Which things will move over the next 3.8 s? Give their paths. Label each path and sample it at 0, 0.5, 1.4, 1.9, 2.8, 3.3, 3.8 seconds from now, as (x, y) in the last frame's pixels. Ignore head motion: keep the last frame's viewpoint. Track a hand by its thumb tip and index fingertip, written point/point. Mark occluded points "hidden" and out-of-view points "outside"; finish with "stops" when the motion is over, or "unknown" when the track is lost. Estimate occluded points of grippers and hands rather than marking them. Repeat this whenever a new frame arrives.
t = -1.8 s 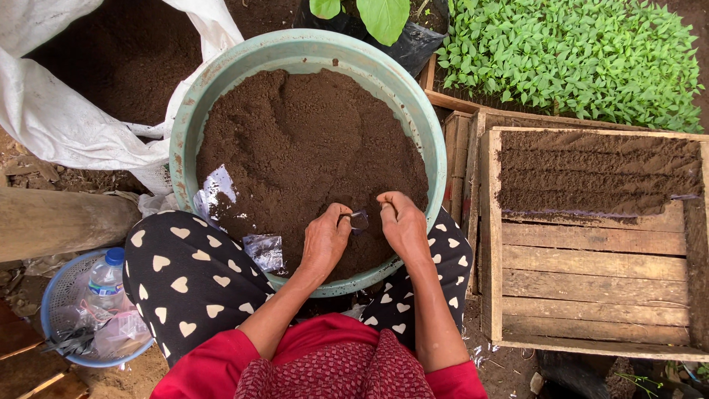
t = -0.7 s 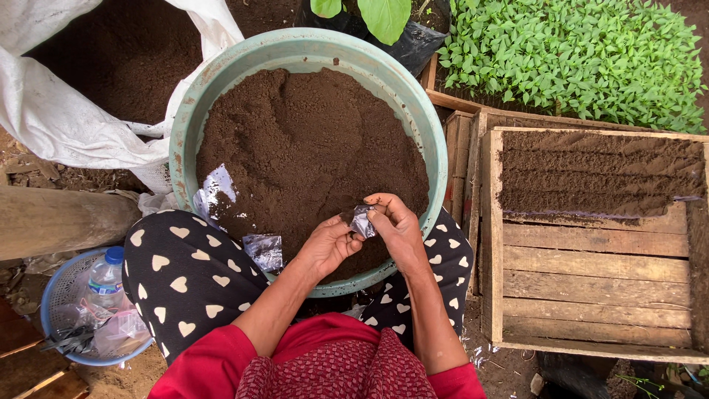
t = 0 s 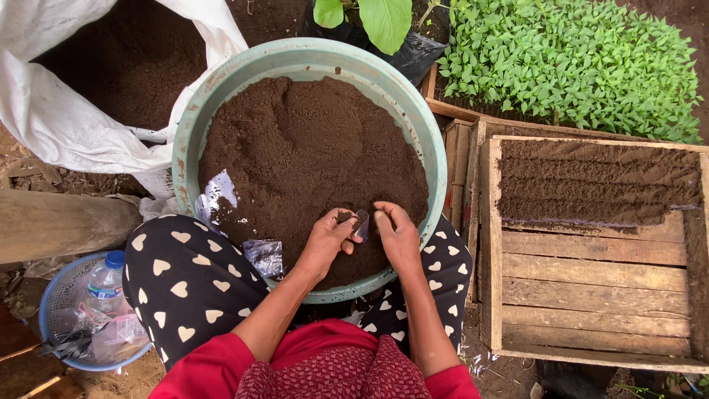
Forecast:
small clear plastic seedling bag: (357, 225) (351, 223) (350, 221) (358, 222) (342, 209) stops
left hand: (352, 220)/(359, 219) (347, 217)/(349, 217) (347, 225)/(346, 212) (346, 214)/(351, 203) (331, 206)/(336, 191) (333, 212)/(336, 200) (336, 209)/(336, 198)
right hand: (382, 210)/(378, 201) (385, 197)/(377, 199) (365, 215)/(359, 203) (373, 212)/(362, 203) (366, 214)/(365, 200) (357, 211)/(348, 192) (363, 225)/(359, 213)

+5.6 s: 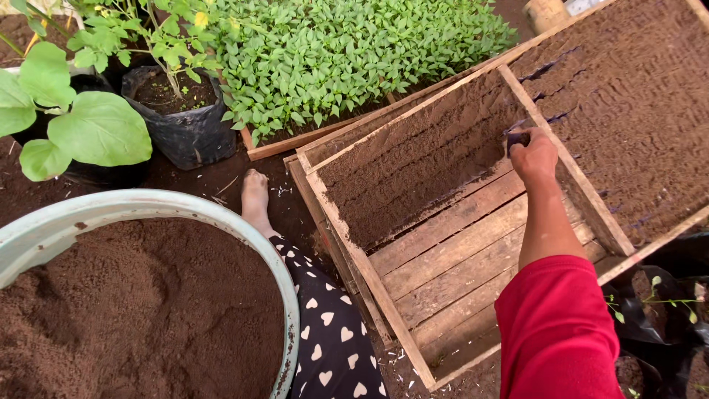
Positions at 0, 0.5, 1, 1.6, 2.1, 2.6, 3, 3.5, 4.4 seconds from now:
small clear plastic seedling bag: hidden hidden hidden outside outside (186, 390) (179, 382) (196, 377) outside
right hand: (515, 146)/(518, 134) (499, 139)/(501, 142) (331, 270)/(324, 255) outside outside (184, 327)/(210, 306) (172, 313)/(171, 323) (120, 346)/(122, 362) outside/(145, 394)

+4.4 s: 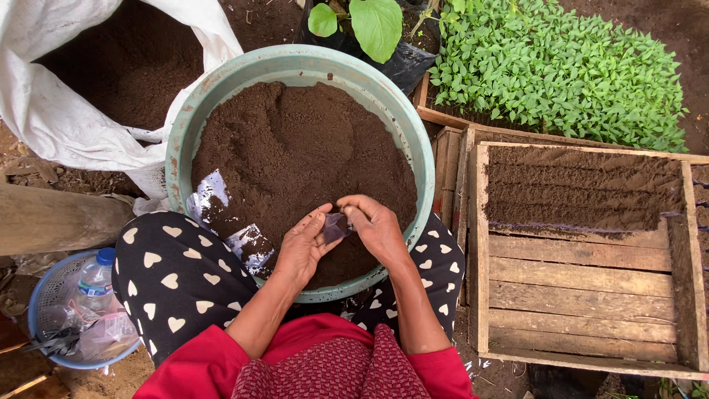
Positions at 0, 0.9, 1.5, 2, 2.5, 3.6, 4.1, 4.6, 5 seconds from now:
small clear plastic seedling bag: (336, 227) (327, 220) (330, 219) (332, 220) (346, 226) (657, 219) (679, 214) hidden hidden
small clear plastic seedling bag: hidden hidden hidden hidden hidden hidden hidden (285, 201) (360, 218)
left hand: (322, 216)/(328, 206) (318, 214)/(324, 203) (321, 215)/(325, 201) (327, 219)/(332, 209) (330, 234)/(332, 222) unknown
right hand: (351, 210)/(341, 203) (344, 220)/(330, 205) (350, 233)/(346, 217) (344, 211)/(336, 204) (339, 218)/(345, 209) (656, 221)/(655, 216) (674, 217)/(676, 215) (537, 218)/(536, 207) (381, 222)/(374, 209)

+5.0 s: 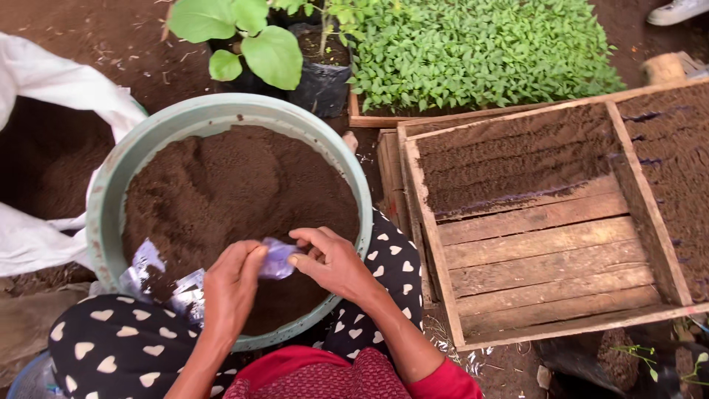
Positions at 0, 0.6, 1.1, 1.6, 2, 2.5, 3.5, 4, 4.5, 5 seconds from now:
small clear plastic seedling bag: (278, 256) (261, 251) (256, 250) (251, 257) (246, 265) (254, 265) (270, 257) (292, 261) stops
stack of flat plastic bags: (191, 295) (259, 269) (251, 280) (231, 283) (171, 298) stops
left hand: (259, 251)/(264, 253) (251, 249)/(253, 256) (250, 258)/(246, 262) (230, 263)/(230, 261) (217, 269)/(214, 262) (243, 261)/(245, 256) (268, 255)/(273, 254) (286, 254)/(288, 252) (281, 258)/(273, 247) (280, 263)/(279, 251)
right hand: (300, 254)/(293, 243) (297, 238)/(285, 239) (279, 249)/(273, 251) (267, 258)/(274, 265) (254, 268)/(267, 272) (278, 222)/(280, 223) (291, 235)/(307, 231) (299, 196)/(295, 190) (283, 205)/(277, 201) (279, 233)/(269, 235)

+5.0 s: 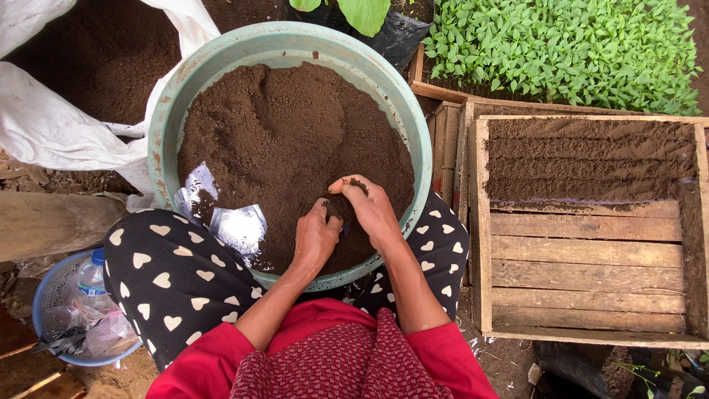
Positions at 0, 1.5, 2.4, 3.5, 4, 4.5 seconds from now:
small clear plastic seedling bag: (339, 218) (335, 203) (331, 207) (331, 208) (333, 205) (337, 212)
left hand: (332, 215)/(329, 203) (321, 200)/(328, 187) (324, 200)/(328, 186) (324, 199)/(328, 189) (324, 199)/(325, 187) (332, 208)/(333, 195)
right hand: (348, 185)/(335, 185) (356, 200)/(350, 181) (341, 201)/(332, 187) (342, 203)/(333, 195) (350, 217)/(347, 207) (356, 195)/(351, 179)

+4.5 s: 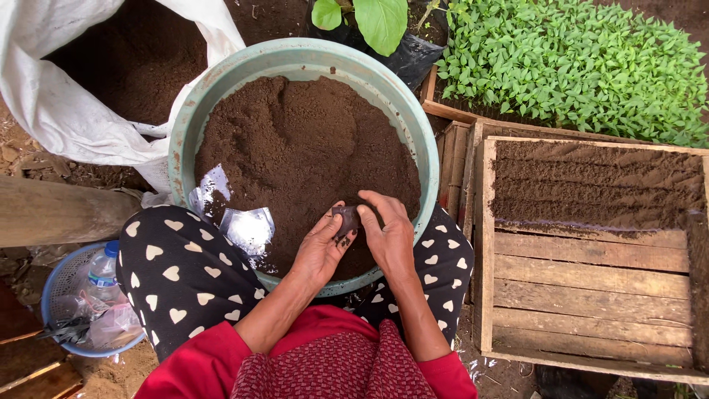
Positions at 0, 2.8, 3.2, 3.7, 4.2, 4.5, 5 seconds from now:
small clear plastic seedling bag: hidden (275, 213) (366, 197) (371, 194) (363, 198) (358, 204) (351, 214)
left hand: (340, 216)/(341, 204) (267, 205)/(263, 204) (365, 178)/(358, 184) (367, 188)/(362, 189) (288, 203)/(276, 187) (349, 188)/(353, 191) (342, 195)/(349, 221)
right hand: (365, 204)/(361, 188) (487, 212)/(482, 198) (406, 185)/(397, 169) (398, 185)/(389, 187) (392, 190)/(381, 192) (382, 197)/(372, 198) (339, 209)/(346, 223)

